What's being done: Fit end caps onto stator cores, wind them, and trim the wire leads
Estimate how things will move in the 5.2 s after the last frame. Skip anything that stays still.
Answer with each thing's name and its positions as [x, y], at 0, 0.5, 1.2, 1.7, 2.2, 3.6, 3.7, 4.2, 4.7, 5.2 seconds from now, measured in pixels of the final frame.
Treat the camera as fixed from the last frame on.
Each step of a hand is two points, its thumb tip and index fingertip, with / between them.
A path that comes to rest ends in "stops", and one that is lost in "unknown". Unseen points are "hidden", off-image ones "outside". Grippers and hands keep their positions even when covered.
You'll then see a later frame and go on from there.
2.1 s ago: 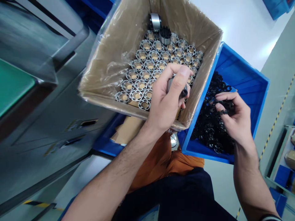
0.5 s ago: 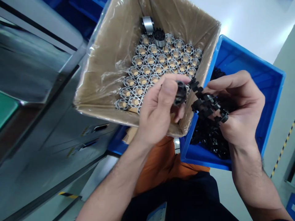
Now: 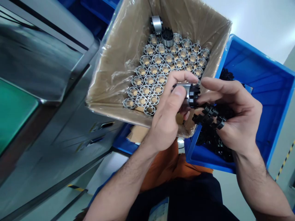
silver stator core: [185, 95] [184, 95] [184, 97] [190, 99] [178, 91] [185, 112] [184, 114] [179, 109] [179, 109] hidden
silver stator core: hidden hidden hidden hidden hidden hidden hidden hidden [167, 57] [189, 96]
silver stator core: hidden hidden hidden hidden hidden hidden hidden hidden [174, 88] [188, 117]
bunch of black plastic end caps: [210, 115] [212, 117] [211, 121] [222, 115] [221, 115] [243, 105] [242, 104] [230, 105] [232, 111] [221, 111]
left hand: [187, 89]/[195, 83] [191, 97]/[200, 84] [191, 93]/[199, 88] [191, 88]/[206, 92] [143, 67]/[181, 85] [190, 124]/[193, 101] [185, 127]/[189, 99] [161, 110]/[164, 105] [175, 80]/[177, 70] [184, 74]/[197, 91]
right hand: [190, 116]/[200, 83] [188, 120]/[200, 89] [190, 120]/[194, 98] [198, 110]/[207, 95] [200, 104]/[207, 102] [228, 89]/[224, 76] [228, 89]/[222, 75] [213, 94]/[215, 82] [214, 98]/[212, 86] [204, 94]/[203, 90]

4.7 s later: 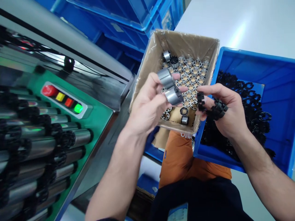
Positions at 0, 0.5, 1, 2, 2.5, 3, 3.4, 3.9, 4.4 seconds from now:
silver stator core: [166, 79] [186, 100] [186, 105] [187, 103] [183, 99] [184, 102] [185, 104] [184, 103] [182, 107]
silver stator core: [173, 96] [188, 116] hidden hidden [183, 115] [183, 117] [182, 118] [182, 117] hidden
bunch of black plastic end caps: [213, 106] [207, 108] [203, 112] [210, 105] [209, 118] [206, 118] [206, 119] [208, 119] [212, 103]
left hand: [172, 91]/[175, 84] [179, 86]/[194, 96] [180, 92]/[197, 88] [203, 107]/[199, 99] [176, 89]/[190, 95] [180, 95]/[194, 96] [181, 95]/[196, 96] [179, 94]/[195, 98] [192, 111]/[186, 97]
right hand: [195, 98]/[196, 91] [192, 97]/[192, 94] [191, 104]/[188, 103] [196, 95]/[208, 97] [187, 114]/[191, 91] [186, 114]/[186, 102] [184, 117]/[184, 110] [186, 115]/[185, 106] [196, 94]/[199, 89]

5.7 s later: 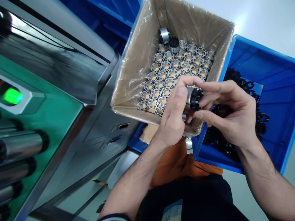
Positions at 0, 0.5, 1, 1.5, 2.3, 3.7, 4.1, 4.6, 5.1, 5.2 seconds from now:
silver stator core: [189, 98] [192, 99] [191, 99] [192, 99] [189, 98] [182, 90] [194, 98] [188, 98] stops
black plastic end cap: hidden hidden hidden hidden hidden [213, 96] [203, 98] [197, 99] hidden hidden
left hand: [188, 86]/[203, 88] [189, 88]/[204, 97] [181, 87]/[205, 92] [188, 89]/[207, 85] [189, 92]/[203, 84] [188, 76]/[198, 77] [195, 82]/[204, 94] [211, 105]/[207, 95] [159, 108]/[163, 102] [160, 108]/[164, 103]
right hand: [189, 118]/[197, 91] [186, 117]/[199, 102] [188, 116]/[199, 94] [187, 118]/[201, 94] [192, 115]/[197, 95] [213, 93]/[206, 82] [203, 94]/[202, 91] [215, 86]/[211, 77] [210, 104]/[212, 94] [208, 105]/[210, 98]

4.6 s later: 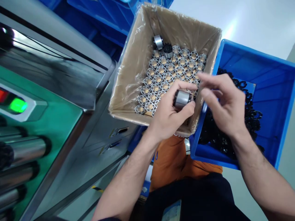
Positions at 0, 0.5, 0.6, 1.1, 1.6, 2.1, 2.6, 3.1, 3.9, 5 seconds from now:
silver stator core: hidden hidden hidden [179, 84] [179, 106] [181, 102] [183, 104] [173, 113] [186, 101] hidden
silver stator core: hidden hidden hidden [181, 101] [177, 126] [179, 117] [184, 124] [183, 122] [182, 119] hidden
black plastic end cap: hidden hidden hidden [212, 108] [210, 117] [188, 102] [190, 104] [164, 112] hidden hidden
left hand: [203, 105]/[199, 96] [156, 110]/[160, 105] [157, 110]/[161, 106] [179, 102]/[173, 91] [182, 80]/[190, 98] [180, 91]/[196, 89] [187, 91]/[199, 95] [207, 121]/[191, 111] [183, 85]/[196, 95] [195, 98]/[194, 90]
right hand: [205, 88]/[200, 80] [206, 104]/[207, 95] [204, 106]/[206, 99] [203, 109]/[205, 105] [209, 115]/[208, 105] [191, 98]/[185, 99] [200, 97]/[205, 77] [201, 104]/[209, 87] [199, 100]/[197, 100] [222, 143]/[218, 140]

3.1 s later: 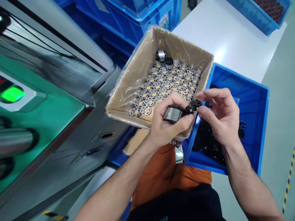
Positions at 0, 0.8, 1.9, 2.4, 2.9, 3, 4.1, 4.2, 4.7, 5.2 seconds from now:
silver stator core: [173, 115] [184, 106] hidden hidden hidden hidden hidden hidden hidden hidden
silver stator core: [182, 124] [180, 122] hidden [173, 107] [178, 102] [180, 105] [171, 104] [171, 101] [185, 104] [184, 104]
black plastic end cap: hidden hidden hidden hidden [197, 113] [190, 108] [164, 104] hidden hidden hidden
black plastic end cap: hidden hidden hidden hidden [209, 116] [203, 112] [202, 108] [199, 107] [189, 104] [187, 104]
left hand: [201, 123]/[188, 115] [183, 92]/[192, 102] [191, 104]/[190, 98] [178, 99]/[175, 91] [179, 81]/[186, 100] [177, 86]/[189, 97] [174, 80]/[184, 88] [178, 82]/[182, 83] [179, 93]/[193, 98] [178, 88]/[193, 97]
right hand: [197, 109]/[204, 96] [195, 106]/[194, 106] [212, 150]/[209, 147] [220, 135]/[211, 130] [199, 110]/[194, 104] [194, 103]/[188, 102] [198, 108]/[211, 107] [199, 109]/[206, 107] [183, 115]/[190, 99] [183, 117]/[189, 101]

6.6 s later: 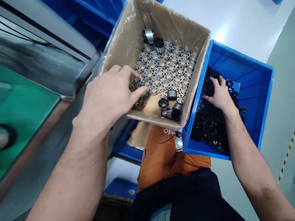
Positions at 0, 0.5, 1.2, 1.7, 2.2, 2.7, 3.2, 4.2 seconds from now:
silver stator core: hidden hidden [176, 79] [168, 88] [168, 89] [169, 89] [168, 88] hidden
silver stator core: hidden hidden [178, 96] [168, 107] [167, 108] [168, 108] [169, 107] hidden
black plastic end cap: hidden hidden hidden [179, 87] [172, 88] [176, 87] [176, 87] [179, 89]
black plastic end cap: hidden hidden hidden [185, 89] [179, 88] [183, 87] [183, 87] [186, 88]
left hand: [155, 89]/[146, 85] [155, 98]/[142, 96] [176, 78]/[181, 79] [163, 70]/[177, 85] [159, 72]/[181, 80] [164, 81]/[180, 80] [166, 77]/[181, 78] unknown
right hand: [206, 96]/[211, 77] [208, 92]/[207, 79] [212, 70]/[214, 67] [177, 102]/[179, 82] [167, 105]/[178, 80] [174, 100]/[181, 76] [175, 99]/[180, 79] [174, 96]/[183, 78]

